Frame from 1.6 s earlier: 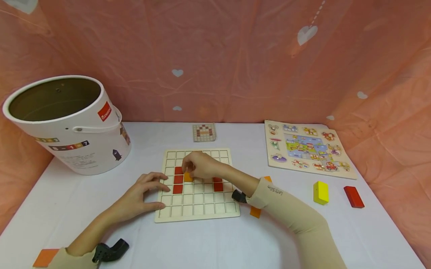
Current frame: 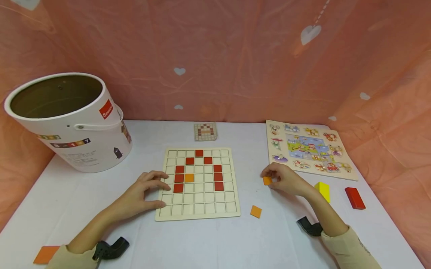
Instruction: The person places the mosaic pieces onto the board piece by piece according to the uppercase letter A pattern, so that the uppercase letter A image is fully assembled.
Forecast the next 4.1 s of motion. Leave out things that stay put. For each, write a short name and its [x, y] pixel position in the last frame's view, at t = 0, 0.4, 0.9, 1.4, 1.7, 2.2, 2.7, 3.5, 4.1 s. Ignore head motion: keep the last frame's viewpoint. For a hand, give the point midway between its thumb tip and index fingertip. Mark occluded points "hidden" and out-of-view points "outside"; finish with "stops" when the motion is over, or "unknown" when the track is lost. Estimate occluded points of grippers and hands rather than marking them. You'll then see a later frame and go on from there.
orange square mosaic tile: [267, 181] [259, 177] [206, 170] [200, 176] stops
right hand: [262, 182] [252, 178] [203, 170] [196, 174] [196, 176] [210, 181] [247, 211] [248, 212] unknown

